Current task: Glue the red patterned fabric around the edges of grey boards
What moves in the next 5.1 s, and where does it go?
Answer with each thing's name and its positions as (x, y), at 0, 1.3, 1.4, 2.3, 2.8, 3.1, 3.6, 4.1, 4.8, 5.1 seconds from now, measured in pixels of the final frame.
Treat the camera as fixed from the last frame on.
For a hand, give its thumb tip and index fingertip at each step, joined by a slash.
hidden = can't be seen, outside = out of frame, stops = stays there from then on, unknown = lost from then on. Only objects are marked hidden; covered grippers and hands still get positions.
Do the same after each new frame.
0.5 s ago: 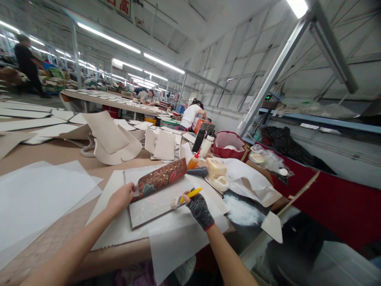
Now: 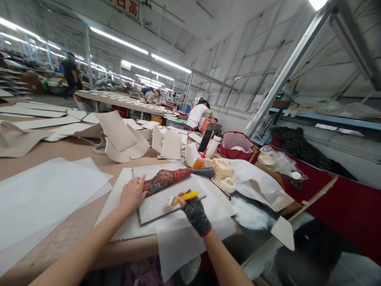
yellow-handled glue brush: (183, 198) (216, 186) (213, 187) (188, 195) (158, 209) (186, 198) (216, 185) (224, 187) (272, 215) (223, 197)
left hand: (146, 190)/(145, 177) (146, 208)/(147, 211) (146, 207)/(147, 211) (153, 188)/(146, 189) (148, 192)/(152, 193) (148, 200)/(151, 201) (146, 213)/(149, 209) (147, 199)/(149, 201) (144, 190)/(148, 191) (152, 193)/(148, 186)
right hand: (179, 198)/(179, 197) (213, 183)/(213, 185) (212, 183)/(214, 186) (185, 195)/(185, 195) (156, 209)/(155, 208) unknown

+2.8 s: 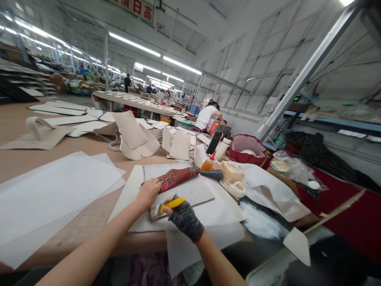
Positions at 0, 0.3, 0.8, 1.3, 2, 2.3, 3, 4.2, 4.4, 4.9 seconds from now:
yellow-handled glue brush: (169, 206) (195, 197) (226, 187) (234, 190) (286, 224) (234, 200) (205, 195) (221, 189) (220, 190) (272, 224)
left hand: (159, 189)/(162, 190) (158, 196)/(161, 197) (157, 209)/(160, 205) (158, 195)/(159, 197) (155, 187)/(158, 188) (162, 190)/(158, 183) (157, 185)/(160, 185) (158, 207)/(160, 204) (156, 202)/(159, 205) (154, 184)/(154, 185)

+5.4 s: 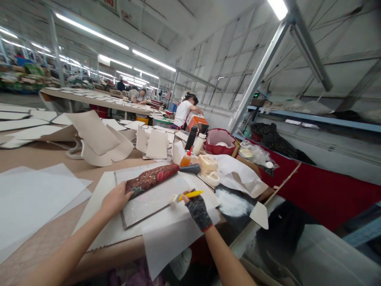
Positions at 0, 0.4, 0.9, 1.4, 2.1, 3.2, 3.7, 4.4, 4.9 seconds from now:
yellow-handled glue brush: (188, 195) (199, 185) (174, 198) (148, 207) (202, 183) (189, 189) (204, 183) (140, 215) (173, 194)
left hand: (133, 191)/(128, 185) (131, 193)/(134, 189) (136, 205)/(137, 206) (134, 209)/(137, 209) (131, 212)/(134, 214) (131, 193)/(128, 190) (130, 195)/(135, 198) (132, 209)/(136, 207) (131, 217)/(135, 207)
right hand: (184, 195)/(185, 194) (200, 182)/(201, 183) (171, 197)/(171, 197) (137, 212)/(140, 212) (199, 180)/(200, 182) (187, 187)/(188, 188) (198, 180)/(200, 183) (137, 215)/(137, 213) (171, 191)/(172, 192)

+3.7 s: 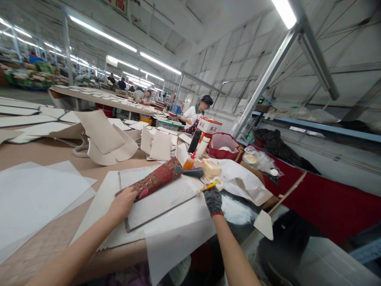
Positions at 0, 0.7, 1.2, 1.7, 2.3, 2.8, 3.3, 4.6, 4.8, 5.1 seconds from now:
yellow-handled glue brush: (208, 187) (144, 217) (176, 196) (218, 188) (211, 202) (198, 191) (190, 193) (196, 186) (202, 184) (202, 188)
left hand: (134, 195)/(138, 199) (134, 210)/(139, 207) (134, 218)/(138, 208) (136, 202)/(136, 205) (135, 194)/(136, 196) (134, 192)/(132, 197) (132, 193)/(133, 194) (137, 218)/(138, 209) (135, 213)/(138, 212) (136, 206)/(138, 209)
right hand: (202, 184)/(203, 186) (142, 217)/(141, 214) (175, 194)/(175, 194) (215, 186)/(216, 188) (214, 195)/(209, 204) (194, 187)/(196, 190) (186, 192)/(186, 193) (191, 186)/(192, 187) (201, 181)/(202, 181) (202, 185)/(203, 186)

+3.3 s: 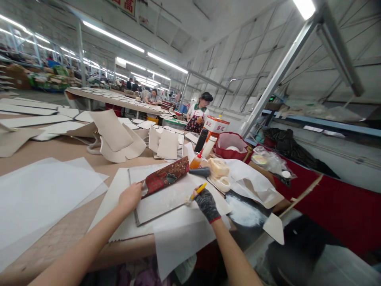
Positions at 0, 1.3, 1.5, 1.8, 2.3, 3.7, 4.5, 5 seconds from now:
yellow-handled glue brush: (197, 192) (203, 185) (209, 183) (209, 188) (256, 210) (167, 204) (167, 204) (207, 184)
left hand: (141, 189)/(142, 191) (145, 214)/(147, 205) (144, 209)/(147, 209) (145, 202)/(147, 206) (140, 186)/(140, 187) (149, 198)/(152, 198) (147, 199)/(151, 198) (145, 208)/(146, 211)
right hand: (193, 191)/(193, 192) (198, 185)/(199, 186) (208, 181)/(209, 180) (209, 184)/(210, 185) (253, 208)/(255, 211) (165, 205)/(165, 202) (162, 206)/(162, 204) (207, 182)/(208, 183)

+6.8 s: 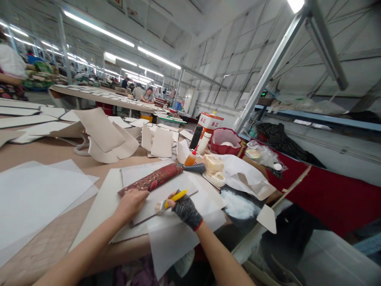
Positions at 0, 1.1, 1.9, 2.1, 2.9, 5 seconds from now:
yellow-handled glue brush: (172, 200) (193, 186) (218, 179) (233, 174) (254, 201) (195, 191)
left hand: (146, 197)/(149, 197) (143, 206)/(147, 205) (138, 193)/(139, 195) (132, 187)/(133, 187) (143, 196)/(146, 189) (143, 202)/(144, 201)
right hand: (173, 198)/(173, 197) (187, 188)/(187, 188) (220, 175)/(219, 176) (229, 172)/(229, 175) (251, 195)/(253, 196) (185, 191)/(187, 193)

